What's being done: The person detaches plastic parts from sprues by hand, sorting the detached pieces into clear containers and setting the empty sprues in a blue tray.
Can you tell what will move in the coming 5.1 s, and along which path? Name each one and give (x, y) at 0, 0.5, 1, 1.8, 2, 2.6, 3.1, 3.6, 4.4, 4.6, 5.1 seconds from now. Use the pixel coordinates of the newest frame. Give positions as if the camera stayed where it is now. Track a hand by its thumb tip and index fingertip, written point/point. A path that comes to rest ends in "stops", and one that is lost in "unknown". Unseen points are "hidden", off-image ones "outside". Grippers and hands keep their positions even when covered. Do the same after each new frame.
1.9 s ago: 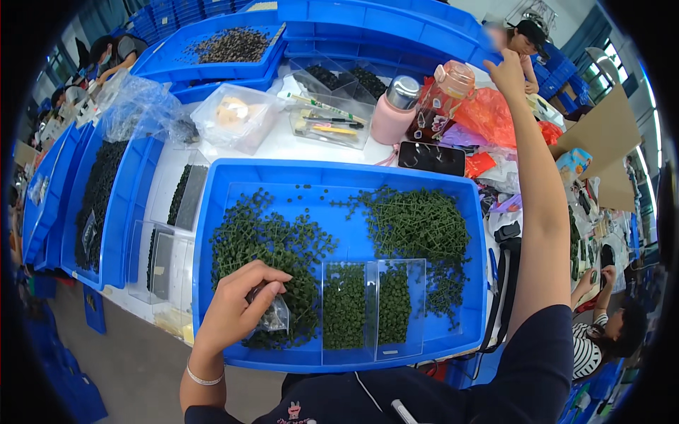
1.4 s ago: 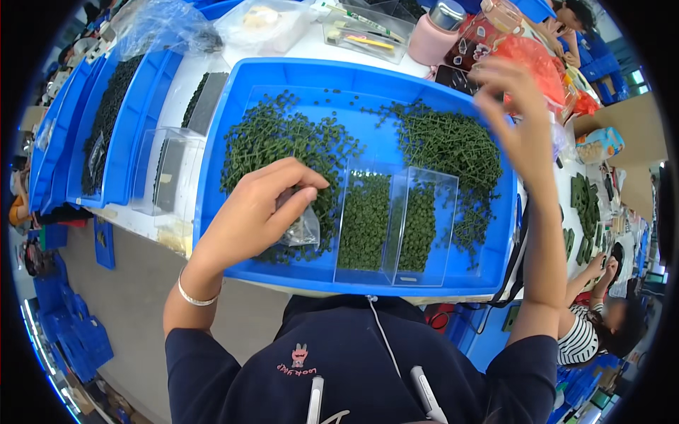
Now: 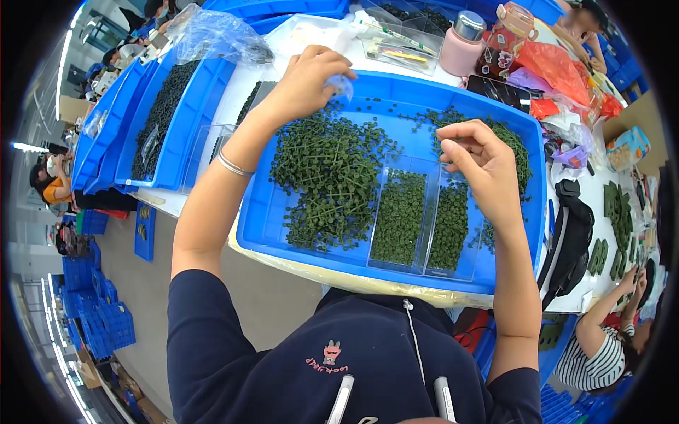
green plastic sprue: hidden (374, 133) (395, 140) (420, 195) (416, 200) (394, 208) (396, 211) (406, 208) (416, 213) (433, 223) (448, 225)
left hand: (341, 87)/(355, 75) (367, 136)/(376, 123) (395, 136)/(397, 125) (422, 193)/(414, 181) (418, 196)/(411, 180) (391, 201)/(385, 189) (397, 205)/(391, 195) (398, 202)/(400, 190) (411, 211)/(410, 194) (432, 218)/(429, 203) (446, 221)/(444, 207)
right hand: (446, 145)/(442, 136) (454, 153)/(451, 147) (457, 174)/(455, 162) (428, 209)/(437, 184) (418, 217)/(431, 189) (399, 225)/(406, 212) (407, 223)/(412, 217) (412, 218)/(423, 205) (412, 235)/(428, 202) (434, 236)/(446, 220) (449, 237)/(464, 228)

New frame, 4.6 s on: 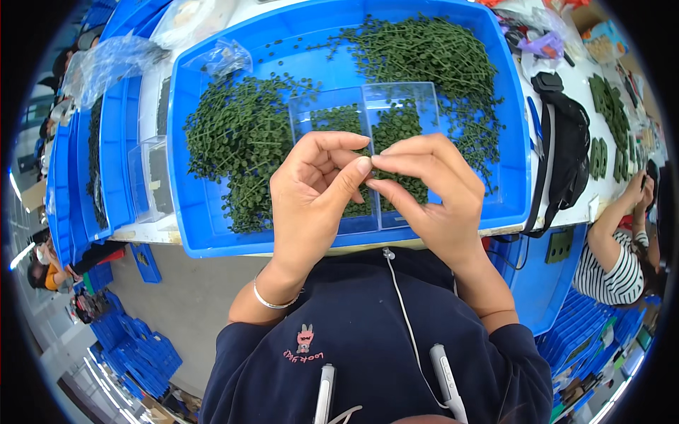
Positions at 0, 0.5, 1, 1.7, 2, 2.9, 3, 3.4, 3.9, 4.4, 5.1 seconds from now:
green plastic sprue: (371, 166) (393, 161) (400, 153) (402, 159) (402, 165) (420, 61) hidden hidden hidden hidden hidden
green plastic sprue: hidden hidden hidden hidden hidden hidden hidden hidden (298, 91) (282, 57) (345, 181)
left hand: (368, 161)/(360, 141) (389, 158)/(383, 140) (397, 156)/(391, 138) (391, 162)/(387, 145) (386, 161)/(385, 142) (387, 193)/(396, 181) (382, 196)/(390, 185) (325, 200)/(328, 186) (308, 175)/(314, 165) (287, 157)/(278, 130) (336, 181)/(336, 190)
right hand: (378, 180)/(384, 159) (401, 176)/(416, 161) (406, 173)/(419, 154) (412, 178)/(422, 166) (416, 197)/(418, 184) (442, 70)/(443, 56) (365, 47)/(357, 38) (317, 91)/(311, 79) (307, 90)/(307, 82) (287, 58)/(297, 52) (361, 173)/(353, 157)

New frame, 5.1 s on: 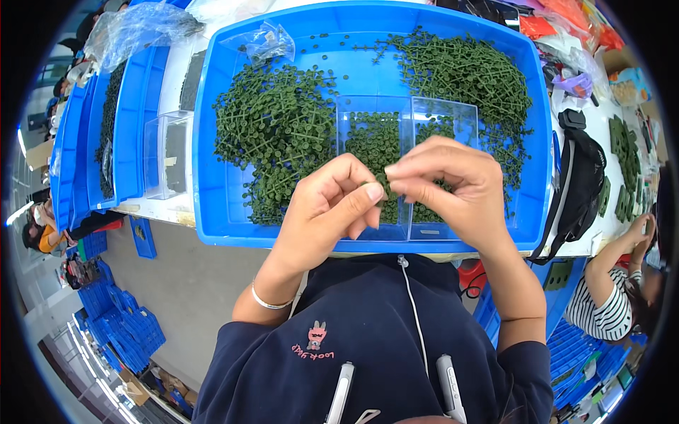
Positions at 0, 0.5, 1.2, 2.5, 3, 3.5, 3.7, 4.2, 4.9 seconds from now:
green plastic sprue: (384, 188) (367, 200) (420, 196) (434, 190) (490, 126) hidden hidden hidden hidden
green plastic sprue: hidden hidden hidden hidden hidden hidden hidden (305, 58) (328, 154)
green plastic sprue: hidden hidden hidden hidden hidden hidden hidden (302, 66) (314, 158)
left hand: (376, 187)/(373, 195) (362, 207)/(355, 209) (419, 193)/(409, 199) (433, 189)/(422, 199) (429, 187)/(433, 162) (423, 222)/(436, 205) (414, 218)/(428, 205) (328, 163)/(330, 142) (323, 162)/(316, 122)
right hand: (401, 182)/(396, 166) (380, 167)/(374, 168) (425, 212)/(420, 179) (441, 207)/(446, 181) (500, 140)/(507, 123) (380, 61)/(370, 48) (332, 73)/(324, 65) (316, 59)/(312, 47) (349, 165)/(330, 127)

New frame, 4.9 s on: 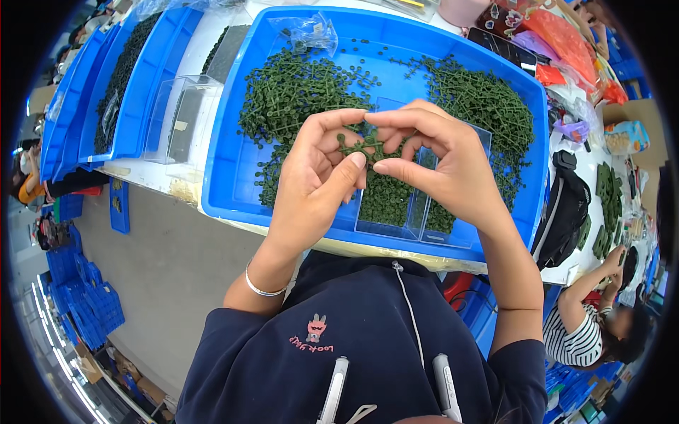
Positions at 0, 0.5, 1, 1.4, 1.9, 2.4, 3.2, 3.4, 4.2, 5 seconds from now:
green plastic sprue: (367, 146) (395, 179) (394, 187) (388, 171) (404, 175) (435, 175) (449, 234) (453, 237) (450, 223) (378, 203)
green plastic sprue: (352, 147) (385, 178) (385, 182) (368, 162) (389, 168) (395, 172) (418, 219) (424, 223) (434, 216) (351, 202)
left hand: (361, 153)/(359, 115) (392, 183)/(396, 157) (390, 187)/(397, 165) (375, 167)/(373, 142) (388, 177)/(388, 145) (403, 181)/(406, 147) (443, 247)/(441, 232) (443, 249)/(444, 235) (438, 220)/(430, 223) (366, 210)/(371, 203)
right hand: (384, 160)/(376, 122) (402, 191)/(405, 166) (412, 188)/(409, 179) (401, 190)/(402, 162) (401, 197)/(408, 156) (442, 189)/(447, 160) (441, 252)/(449, 218) (450, 252)/(458, 222) (451, 240)/(453, 209) (395, 214)/(394, 189)

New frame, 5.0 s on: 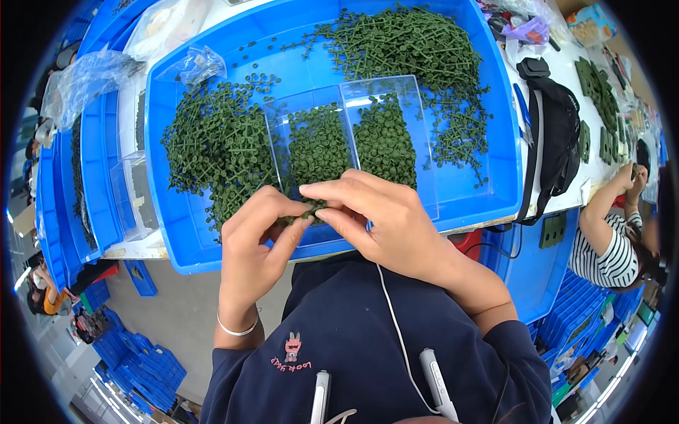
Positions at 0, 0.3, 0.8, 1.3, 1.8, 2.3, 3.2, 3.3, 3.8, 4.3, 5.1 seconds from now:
green plastic sprue: (309, 211) (293, 203) (359, 199) (403, 190) (385, 184) (455, 92) hidden hidden hidden hidden hidden
green plastic sprue: (284, 219) (266, 213) (331, 207) (371, 192) (352, 185) (354, 165) (354, 179) (355, 175) (320, 194) (321, 179) (327, 204)
left hand: (305, 220)/(305, 213) (288, 213)/(282, 204) (358, 219)/(351, 207) (402, 206)/(390, 201) (382, 197)/(373, 191) (337, 157)/(374, 145) (342, 186)/(354, 152) (338, 186)/(355, 154) (309, 193)/(327, 167) (311, 191)/(318, 162) (309, 201)/(329, 176)
right hand: (329, 216)/(313, 193) (331, 213)/(323, 196) (371, 199)/(358, 171) (407, 199)/(399, 175) (396, 195)/(394, 177) (463, 102)/(464, 82) (355, 189)/(365, 176) (352, 189)/(365, 174) (328, 203)/(338, 181) (326, 192)/(338, 173) (336, 207)/(345, 190)

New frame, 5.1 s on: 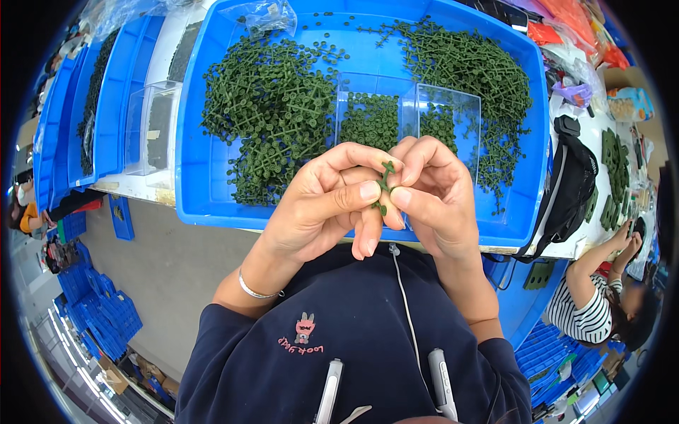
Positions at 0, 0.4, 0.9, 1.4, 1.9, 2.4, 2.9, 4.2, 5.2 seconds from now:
green plastic sprue: (384, 187) (392, 189) (333, 158) (385, 173) hidden hidden hidden hidden hidden
green plastic sprue: hidden hidden hidden hidden hidden hidden hidden (382, 165) (444, 171)
left hand: (367, 179)/(391, 161) (377, 186)/(395, 166) (331, 152)/(334, 135) (376, 182)/(396, 149) (411, 233)/(417, 216) (385, 210)/(391, 197) (339, 141)/(351, 128) (360, 169)/(359, 166) (452, 171)/(444, 176)
right hand: (395, 192)/(407, 178) (400, 195)/(414, 181) (413, 206)/(426, 190) (384, 180)/(390, 157) (515, 122)/(520, 106) (336, 49)/(337, 39) (332, 39)/(330, 29) (390, 140)/(390, 134) (449, 183)/(453, 165)

